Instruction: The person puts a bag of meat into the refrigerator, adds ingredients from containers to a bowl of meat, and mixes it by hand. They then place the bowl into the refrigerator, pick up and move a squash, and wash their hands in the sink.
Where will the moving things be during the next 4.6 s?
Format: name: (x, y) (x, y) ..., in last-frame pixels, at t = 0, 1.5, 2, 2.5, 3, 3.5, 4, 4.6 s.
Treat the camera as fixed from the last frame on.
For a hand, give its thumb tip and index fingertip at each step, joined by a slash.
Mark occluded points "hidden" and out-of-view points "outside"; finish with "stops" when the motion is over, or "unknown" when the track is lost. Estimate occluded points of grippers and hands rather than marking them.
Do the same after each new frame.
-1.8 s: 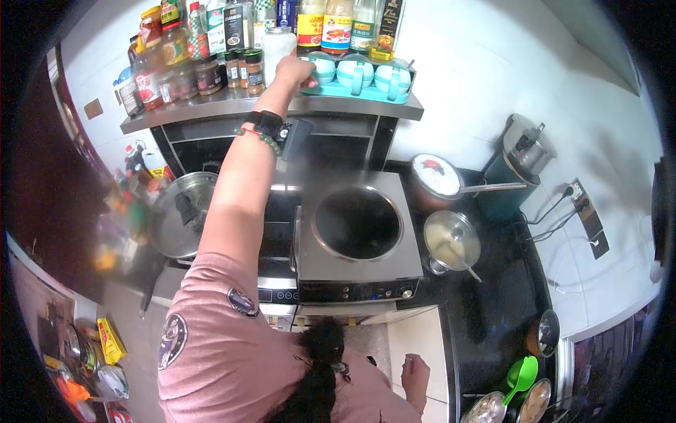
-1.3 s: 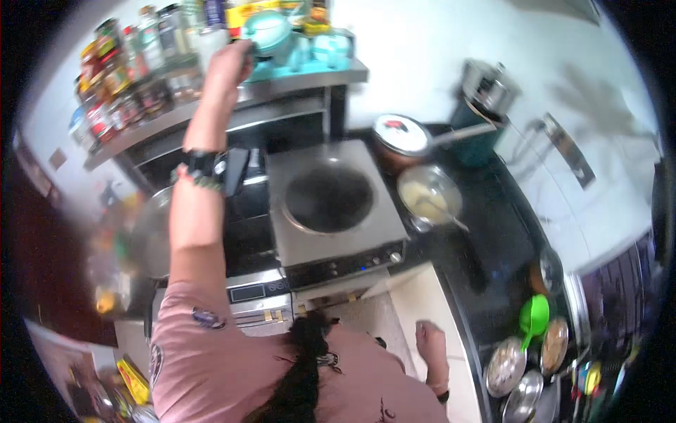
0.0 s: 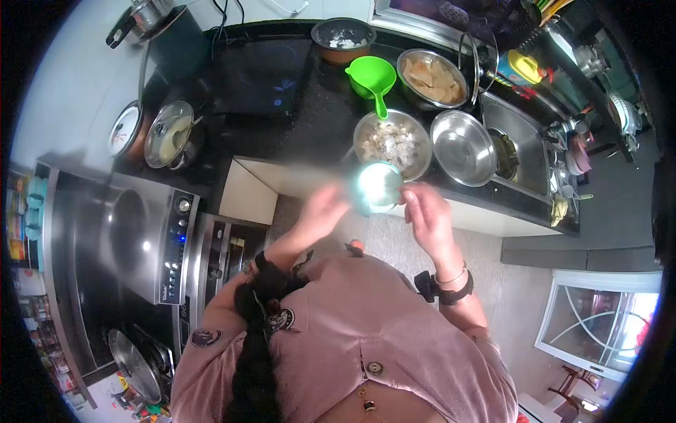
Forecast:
teal seasoning cup: (377, 187) (356, 175) (367, 182) (366, 178) (357, 177) (360, 176) (355, 175) (173, 185)
small seasoning spoon: (395, 192) (416, 140) (382, 187) (393, 178) (414, 140) (419, 140) (370, 176) (175, 181)
left hand: (348, 195)/(352, 189) (331, 190)/(335, 185) (343, 193)/(347, 189) (343, 188)/(347, 185) (336, 192)/(338, 184) (338, 192)/(339, 185) (330, 193)/(331, 188) (139, 210)/(152, 221)
right hand: (408, 191)/(403, 189) (439, 146)/(435, 140) (392, 184)/(388, 188) (416, 163)/(403, 170) (433, 135)/(428, 138) (440, 138)/(434, 138) (389, 168)/(380, 171) (315, 184)/(309, 182)

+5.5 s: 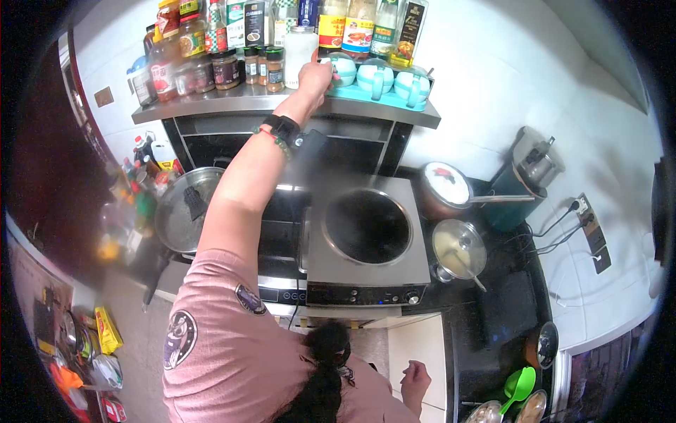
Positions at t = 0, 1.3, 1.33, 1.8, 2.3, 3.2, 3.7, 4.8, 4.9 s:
left hand: (331, 61)/(336, 70) (264, 74)/(244, 60) (262, 74)/(242, 59) (315, 51)/(281, 37) (326, 111)/(302, 88) (483, 385)/(491, 379) (495, 399)/(497, 399) (515, 392)/(523, 376) (516, 392)/(524, 379)
right hand: (412, 363)/(410, 362) (405, 362)/(404, 362) (405, 362)/(404, 362) (405, 360)/(404, 359) (429, 389)/(432, 385) outside/(492, 416) outside/(493, 412) outside/(494, 419) outside/(498, 413)

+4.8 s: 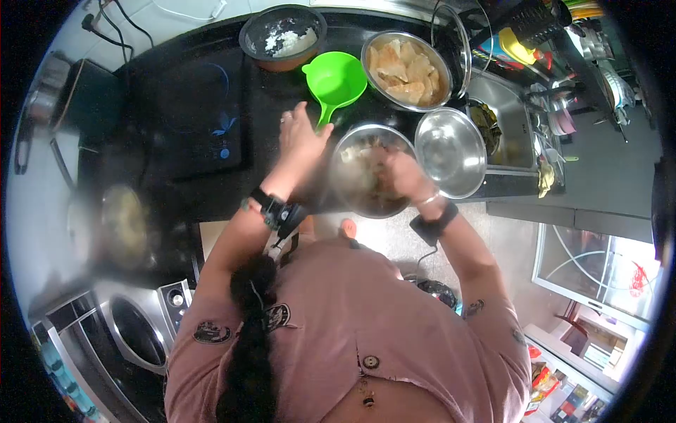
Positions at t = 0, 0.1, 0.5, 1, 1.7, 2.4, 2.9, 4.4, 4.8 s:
left hand: (327, 125)/(303, 103) (324, 131)/(301, 115) (319, 168)/(307, 142) (337, 169)/(314, 151) (352, 178)/(347, 174) (342, 176)/(337, 172) stops
right hand: (380, 173)/(372, 151) (371, 180)/(356, 162) (380, 183)/(373, 163) (379, 189)/(362, 158) (382, 166)/(374, 141) (390, 188)/(375, 157) (359, 177)/(350, 149) (361, 185)/(347, 178) (355, 154)/(352, 130)

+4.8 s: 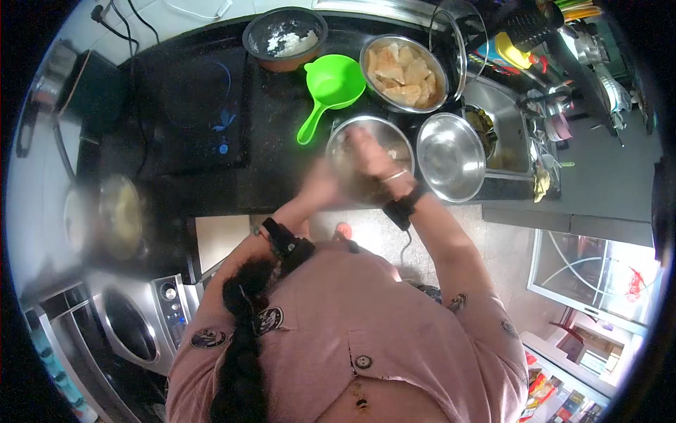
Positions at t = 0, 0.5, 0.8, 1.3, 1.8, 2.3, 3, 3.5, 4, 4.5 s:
right hand: (352, 153)/(349, 129) (371, 171)/(360, 143) (350, 181)/(337, 148) (379, 179)/(358, 147) (349, 176)/(339, 138) (377, 170)/(359, 141) (381, 185)/(371, 166) (347, 175)/(341, 140) (374, 181)/(360, 154) (355, 150)/(363, 122)

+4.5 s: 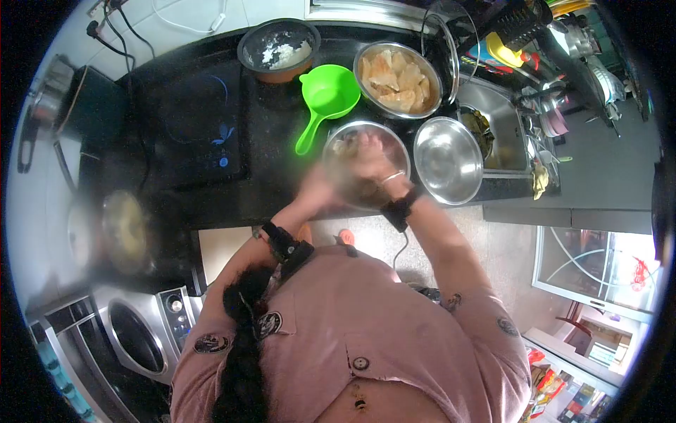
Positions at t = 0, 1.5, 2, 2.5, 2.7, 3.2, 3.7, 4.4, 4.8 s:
right hand: (353, 158)/(360, 130) (375, 167)/(361, 148) (354, 179)/(342, 143) (382, 172)/(365, 145) (363, 157)/(357, 130) (365, 172)/(354, 154) (352, 168)/(347, 142) (375, 164)/(365, 143) (346, 168)/(340, 145)

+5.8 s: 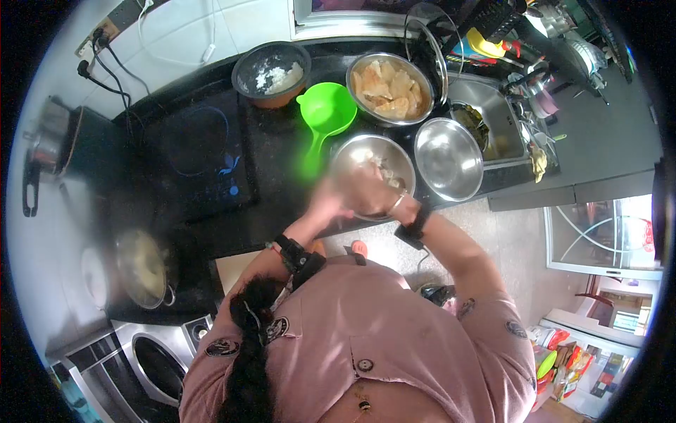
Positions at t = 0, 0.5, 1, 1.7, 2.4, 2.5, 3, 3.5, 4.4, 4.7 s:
right hand: (356, 202)/(347, 189) (364, 192)/(353, 167) (352, 206)/(337, 182) (357, 181)/(358, 158) (382, 184)/(369, 160) (381, 175)/(373, 153) (367, 209)/(354, 183) (358, 201)/(352, 164) (363, 181)/(359, 155) (377, 194)/(364, 177)

